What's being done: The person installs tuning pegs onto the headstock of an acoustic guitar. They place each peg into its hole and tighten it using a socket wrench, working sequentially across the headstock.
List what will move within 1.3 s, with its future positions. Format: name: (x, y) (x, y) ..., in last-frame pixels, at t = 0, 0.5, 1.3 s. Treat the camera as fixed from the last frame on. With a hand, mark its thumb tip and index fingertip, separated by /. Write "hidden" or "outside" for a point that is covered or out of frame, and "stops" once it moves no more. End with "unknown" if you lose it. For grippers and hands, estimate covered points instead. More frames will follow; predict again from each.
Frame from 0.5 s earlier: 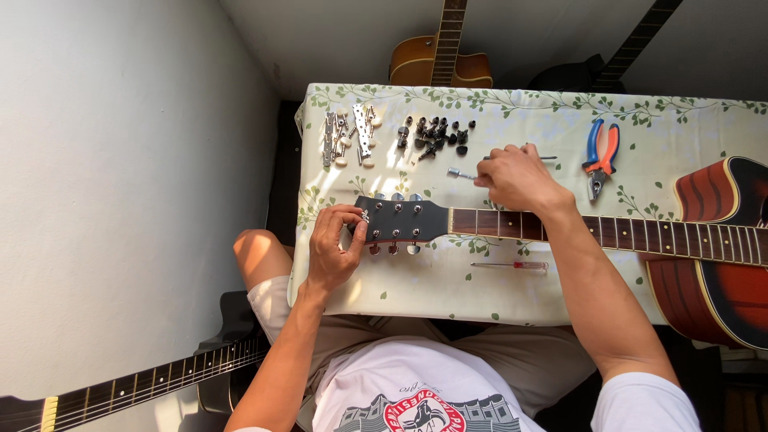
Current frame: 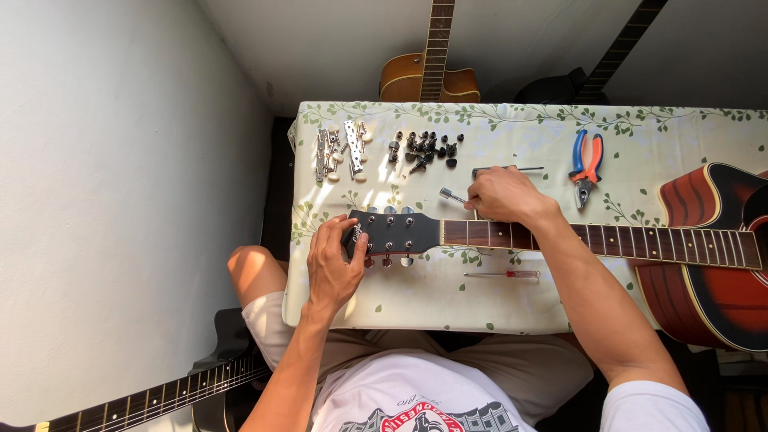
red sunburst acoustic guitar: (666, 244) (703, 233) (702, 254)
left hand: (364, 235)/(355, 222) (366, 231)/(354, 215) (328, 226)/(330, 203)
right hand: (471, 202)/(478, 209) (575, 254)/(578, 212) (605, 269)/(604, 250)

